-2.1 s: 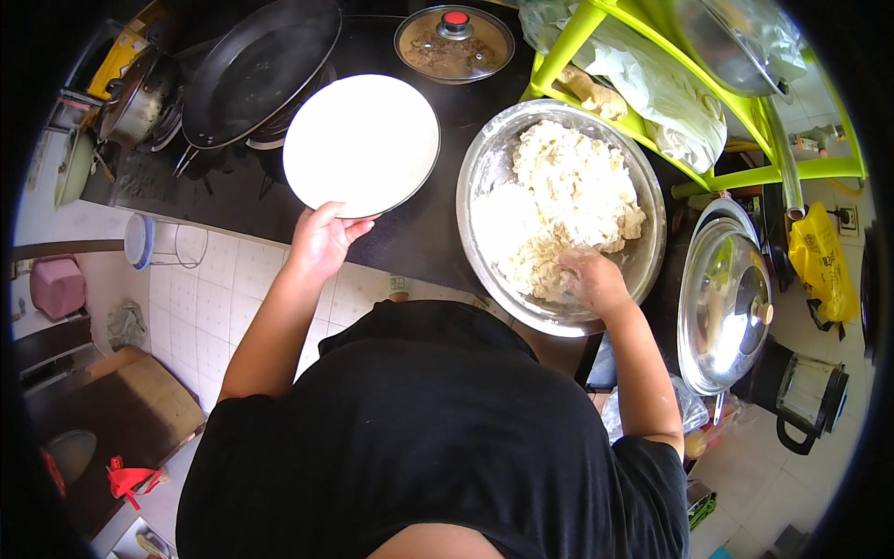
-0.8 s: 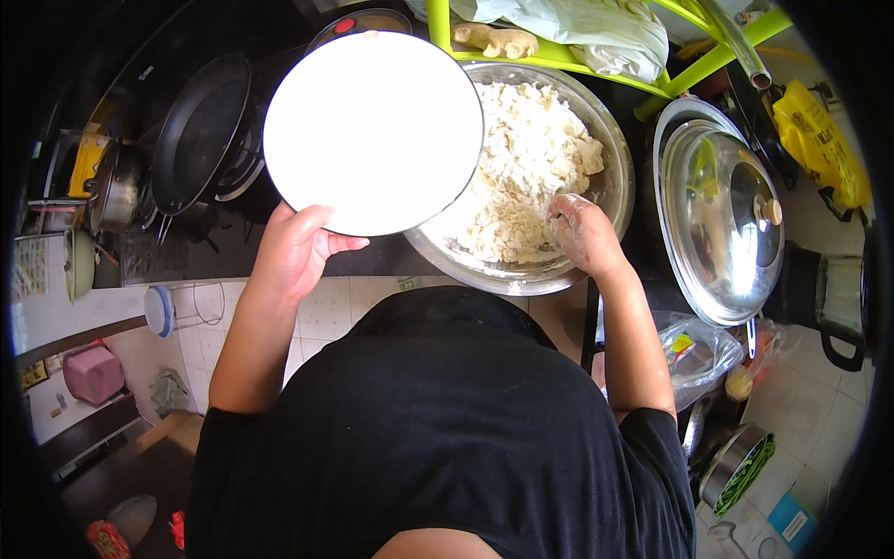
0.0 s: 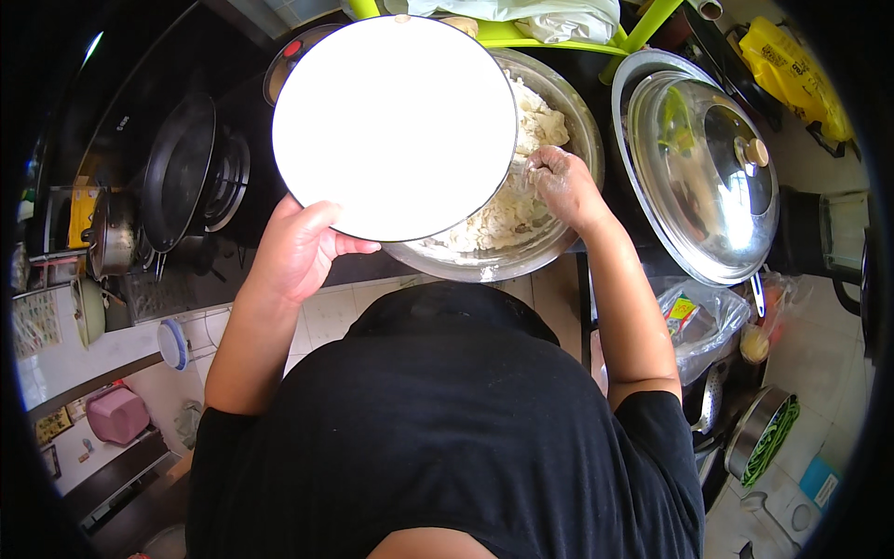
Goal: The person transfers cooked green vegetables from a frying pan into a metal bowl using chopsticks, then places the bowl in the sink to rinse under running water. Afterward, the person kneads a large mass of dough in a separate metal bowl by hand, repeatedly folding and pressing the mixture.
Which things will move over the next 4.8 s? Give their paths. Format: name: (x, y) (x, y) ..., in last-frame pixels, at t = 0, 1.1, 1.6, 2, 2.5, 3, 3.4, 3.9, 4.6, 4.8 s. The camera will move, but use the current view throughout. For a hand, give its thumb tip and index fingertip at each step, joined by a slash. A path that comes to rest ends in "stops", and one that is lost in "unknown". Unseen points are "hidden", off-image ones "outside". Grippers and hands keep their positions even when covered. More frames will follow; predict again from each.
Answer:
white bowl with dark rim: (394, 129) (324, 147) (297, 149) (280, 147) (273, 172) (289, 173) (310, 162) (346, 158) (391, 132) (378, 129)
mass of pale dough: (514, 175) (495, 147) (481, 155) (478, 147) (476, 146) (483, 150) (491, 133) (494, 155) (519, 168) (512, 163)
left hand: (336, 201)/(359, 178) (286, 220)/(309, 196) (268, 223)/(288, 201) (260, 218)/(279, 195) (264, 238)/(278, 217) (274, 241)/(292, 221) (282, 231)/(299, 210) (309, 223)/(325, 201) (336, 197)/(360, 176) (324, 197)/(349, 176)
right hand: (534, 174)/(531, 170) (446, 200)/(437, 182) (490, 231)/(459, 207) (412, 190)/(404, 166) (452, 208)/(441, 176) (506, 222)/(496, 199) (422, 194)/(416, 180) (525, 203)/(516, 182) (550, 190)/(544, 166) (533, 195)/(526, 180)

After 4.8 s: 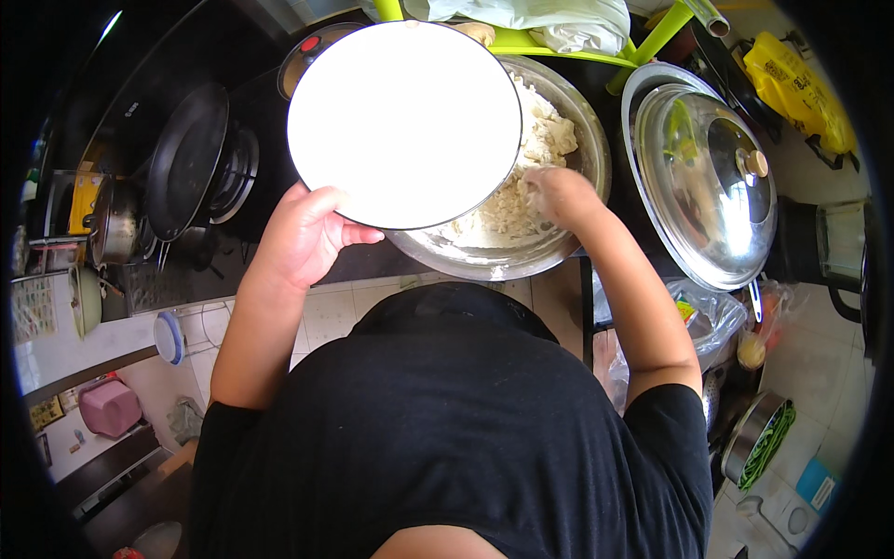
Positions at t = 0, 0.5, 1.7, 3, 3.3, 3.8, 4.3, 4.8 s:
white bowl with dark rim: (404, 124) (286, 158) (290, 179) stops
mass of pale dough: (522, 168) (489, 141) (485, 157) (480, 162) (478, 158) (478, 153) (481, 176) (506, 198)
left hand: (345, 188)/(369, 170) (268, 226)/(286, 207) (298, 217)/(314, 208) (387, 190)/(365, 154) (393, 186)/(367, 157) (394, 190)/(364, 156) (393, 188)/(367, 160) (397, 185)/(374, 159)
right hand: (542, 199)/(535, 185) (426, 193)/(412, 167) (515, 143)/(501, 87) (505, 139)/(503, 87) (487, 243)/(466, 193) (438, 208)/(442, 172) (432, 133)/(457, 107) (530, 229)/(506, 221)

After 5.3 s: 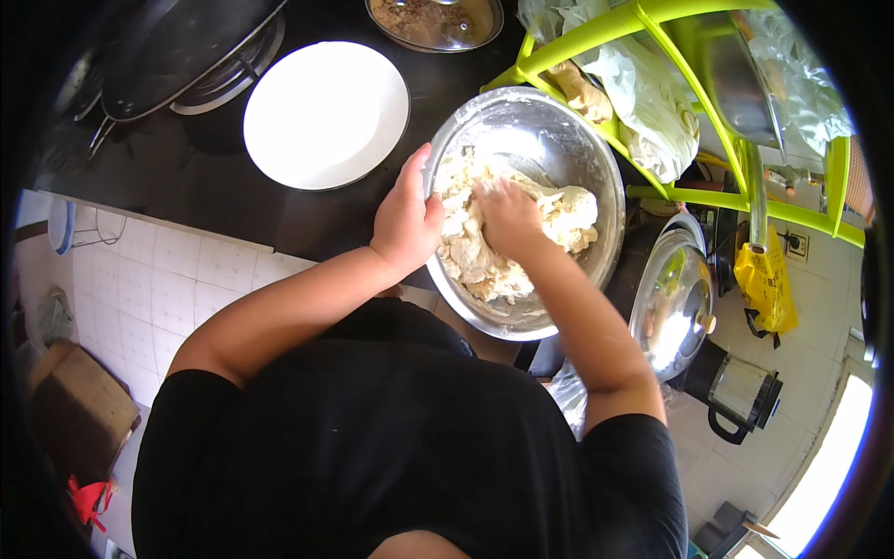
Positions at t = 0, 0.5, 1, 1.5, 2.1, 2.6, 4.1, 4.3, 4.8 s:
left hand: (434, 195)/(426, 149) (429, 195)/(421, 150) (434, 204)/(423, 158) (430, 197)/(421, 146) (444, 158)/(429, 120) (440, 155)/(432, 125) stops
right hand: (483, 221)/(476, 190) (433, 190)/(439, 182) (538, 282)/(526, 278) (480, 220)/(467, 197) (562, 160)/(548, 173) (477, 203)/(481, 161) (540, 133)/(531, 138) (496, 138)/(508, 161) (484, 286)/(495, 233)

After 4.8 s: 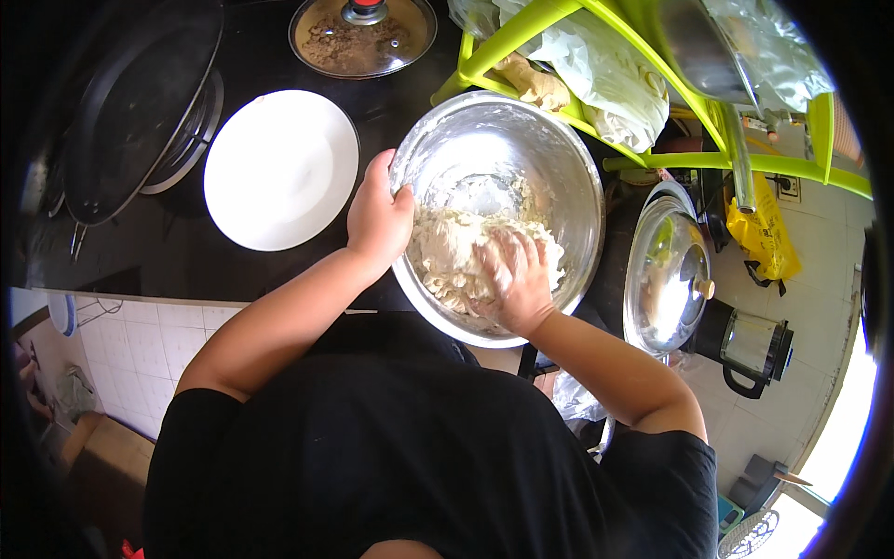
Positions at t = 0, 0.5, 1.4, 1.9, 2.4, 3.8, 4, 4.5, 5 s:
mass of pale dough: (482, 257) (470, 225) (486, 261) (472, 235) (481, 246) (499, 251) (502, 252) (478, 227) (492, 227)
left hand: (407, 184)/(391, 153) (400, 195)/(383, 160) (404, 185)/(385, 154) (402, 194)/(385, 160) (399, 182)/(380, 150) (402, 181)/(384, 150) (404, 185)/(387, 154) (400, 196)/(383, 163) (410, 269)/(395, 242)
right hand: (472, 299)/(473, 247) (449, 190)/(452, 137) (473, 287)/(475, 238) (437, 182)/(438, 161) (415, 206)/(450, 193) (479, 246)/(493, 220) (493, 287)/(485, 238) (446, 217)/(442, 186) (543, 189)/(529, 178)

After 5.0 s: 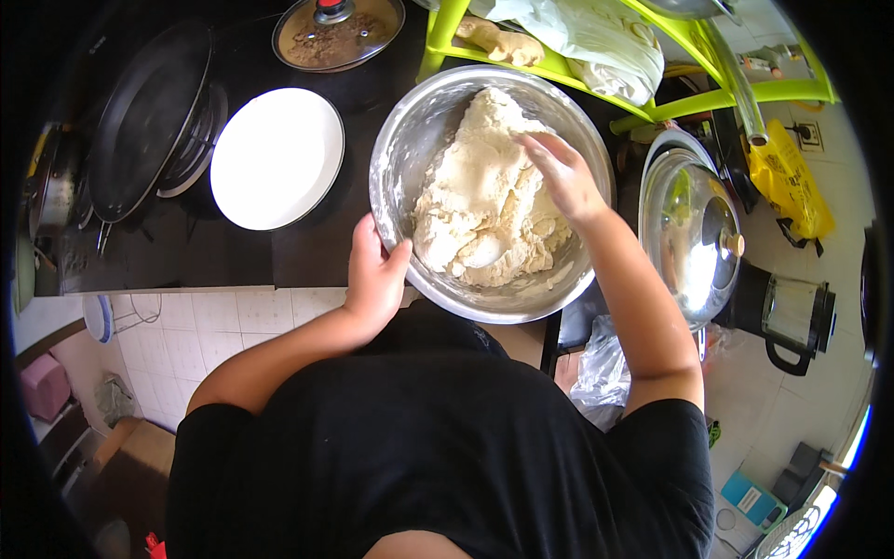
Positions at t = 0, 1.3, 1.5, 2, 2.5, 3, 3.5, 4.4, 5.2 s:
mass of pale dough: (489, 193) (471, 190) (472, 185) (476, 187) (473, 203) (486, 219) (481, 194) (482, 206) (491, 214)
left hand: (406, 240)/(391, 215) (403, 184)/(386, 159) (400, 172)/(382, 148) (398, 168)/(380, 145) (400, 164)/(383, 141) (403, 173)/(385, 148) (402, 179)/(384, 155) (399, 177)/(381, 151) (398, 165)/(379, 142)
right hand: (532, 145)/(523, 140) (469, 201)/(467, 192) (463, 190)/(467, 179) (520, 101)/(512, 109) (441, 151)/(455, 134) (472, 235)/(493, 198) (462, 123)/(468, 106) (490, 201)/(491, 165) (481, 176)/(499, 145)

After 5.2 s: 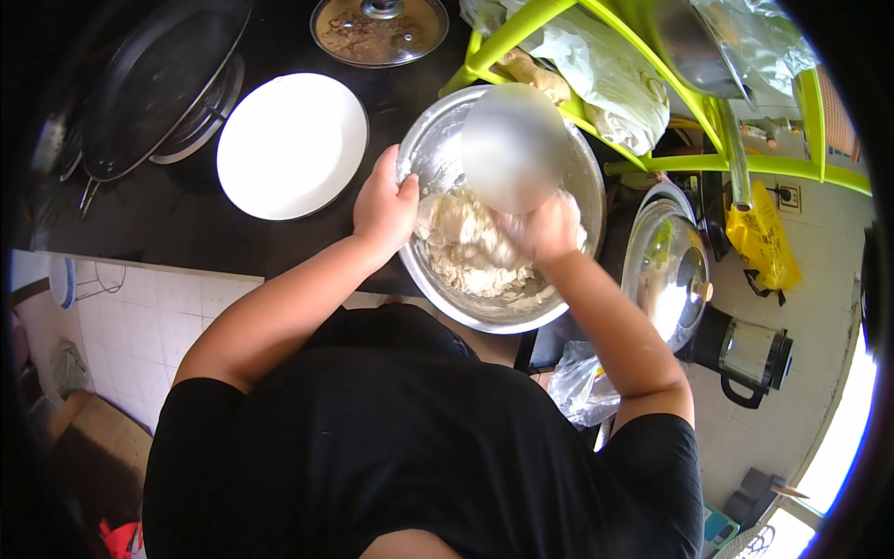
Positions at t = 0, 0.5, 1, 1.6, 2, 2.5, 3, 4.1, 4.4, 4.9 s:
mass of pale dough: (492, 239) (492, 233) (487, 218) (501, 256) (488, 224) (485, 220) (491, 205) (488, 215) stops
right hand: (491, 202)/(510, 174) (481, 263)/(479, 206) (464, 155)/(469, 147) (489, 266)/(491, 230) (472, 188)/(466, 171) (505, 160)/(510, 159) (468, 267)/(482, 256) (530, 277)/(529, 263) (544, 291)/(541, 282) (544, 291)/(560, 294)

